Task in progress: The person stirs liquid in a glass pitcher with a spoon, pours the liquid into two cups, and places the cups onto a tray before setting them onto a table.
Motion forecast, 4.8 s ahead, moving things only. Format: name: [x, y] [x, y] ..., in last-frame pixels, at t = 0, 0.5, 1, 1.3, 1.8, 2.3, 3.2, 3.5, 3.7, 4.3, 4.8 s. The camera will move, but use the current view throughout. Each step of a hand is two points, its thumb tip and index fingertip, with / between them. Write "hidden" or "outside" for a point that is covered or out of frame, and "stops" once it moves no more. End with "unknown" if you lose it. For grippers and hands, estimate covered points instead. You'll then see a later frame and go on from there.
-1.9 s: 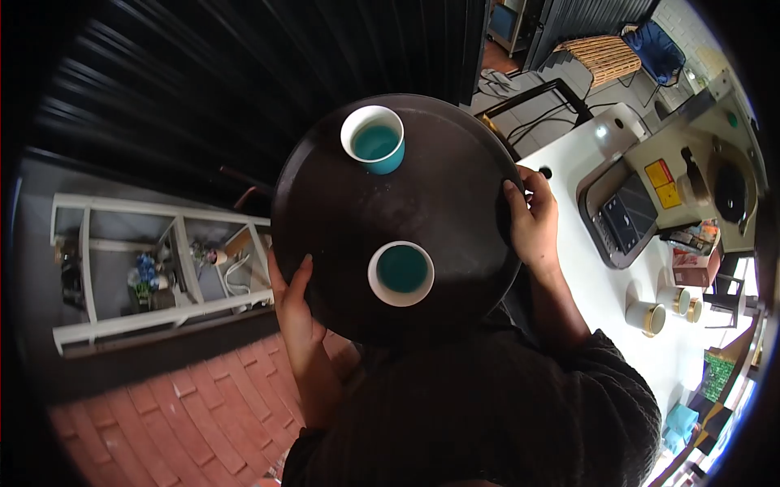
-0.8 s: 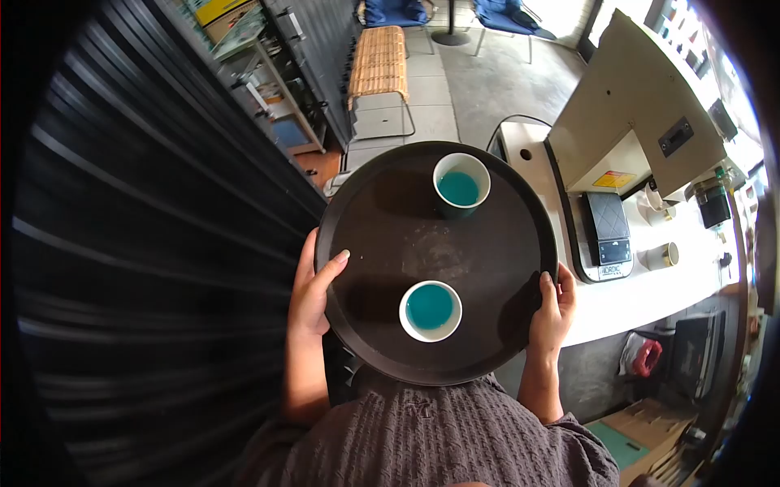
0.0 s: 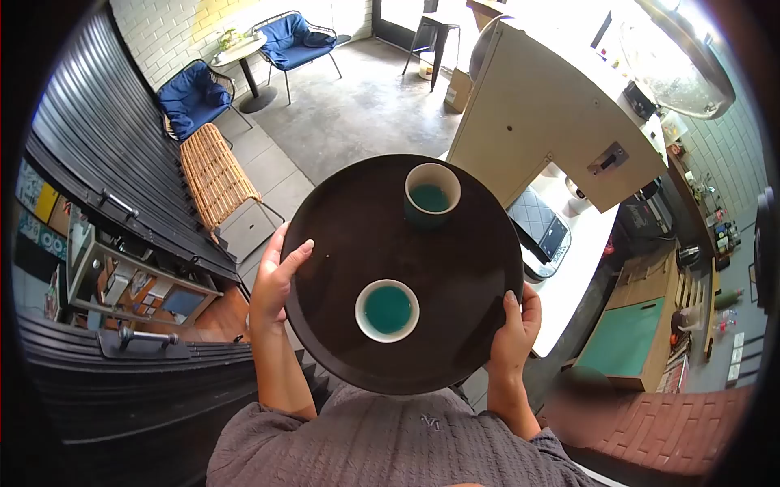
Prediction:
round dark brown serving tray: [402, 274] [359, 203] [319, 142] [312, 120] [296, 82] [329, 59] [401, 15] [412, 8] [424, 6] outside outside
teal cup with white interior: [431, 195] [377, 135] [343, 95] [331, 78] [322, 53] [347, 37] [412, 4] outside outside outside outside
teal cup with white interior: [388, 309] [332, 230] [299, 160] [293, 134] [288, 94] [322, 67] [400, 19] [410, 10] [422, 9] [437, 2] outside
left hand: [309, 247]/[301, 221] [277, 177]/[273, 167] [261, 120]/[268, 126] [259, 104]/[265, 110] [260, 73]/[272, 74] [296, 56]/[307, 57] [375, 10]/[383, 12] [389, 1]/[396, 4] outside/[408, 1] outside outside
right hand: [511, 291]/[514, 281] [460, 220]/[465, 213] [397, 155]/[403, 151] [384, 124]/[390, 120] [354, 86]/[361, 83] [379, 58]/[383, 57] [410, 1]/outside outside outside outside outside

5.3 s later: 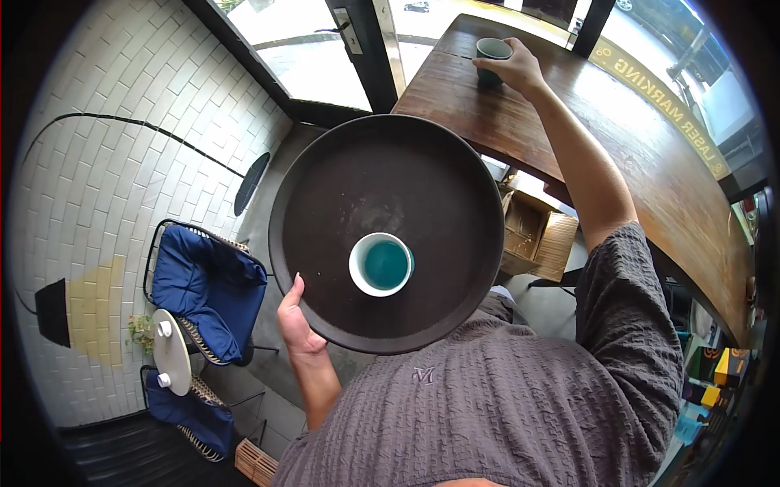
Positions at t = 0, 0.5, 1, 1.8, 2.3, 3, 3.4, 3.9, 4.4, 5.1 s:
round dark brown serving tray: [386, 234] [428, 234] [533, 247] [531, 283] [502, 277] [505, 259] [509, 257] [511, 255] [533, 255] [546, 333]
teal cup with white interior: [381, 264] [425, 261] [539, 270] [661, 235] [646, 137] [644, 137] [644, 138] [651, 144] stops
left hand: [296, 275]/[314, 261] [326, 274]/[349, 257] [439, 262]/[466, 252] [430, 285]/[456, 280] [402, 302]/[421, 289] [404, 291]/[418, 276] [412, 286]/[428, 272] [416, 280]/[430, 264] [440, 272]/[456, 259] [469, 286]/[489, 289]
right hand: [476, 62]/[500, 44] [499, 53]/[523, 29] [595, 308]/[578, 240] [645, 262]/[660, 209] [636, 138]/[649, 124] [635, 137]/[649, 128] [636, 136]/[649, 128] [642, 140]/[655, 136] [648, 155]/[676, 152] [598, 394]/[589, 373]

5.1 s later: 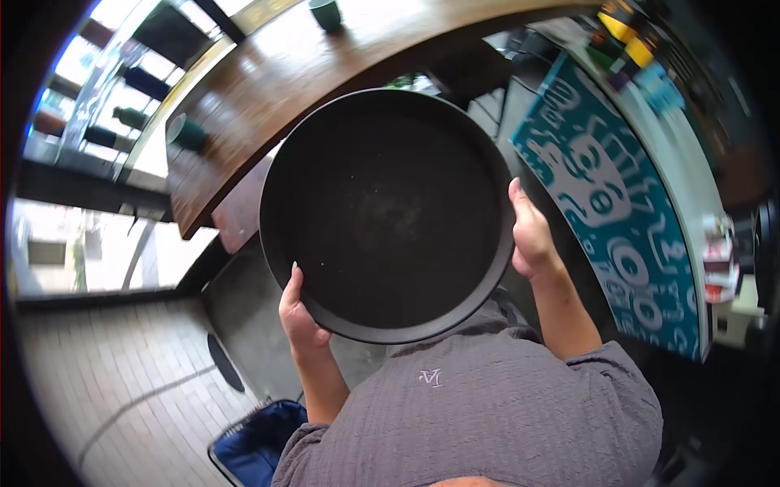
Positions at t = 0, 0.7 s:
round dark brown serving tray: [388, 215] [633, 367]
left hand: [292, 267]/[310, 250] [594, 342]/[599, 335]
right hand: [515, 183]/[493, 180] [648, 417]/[639, 399]

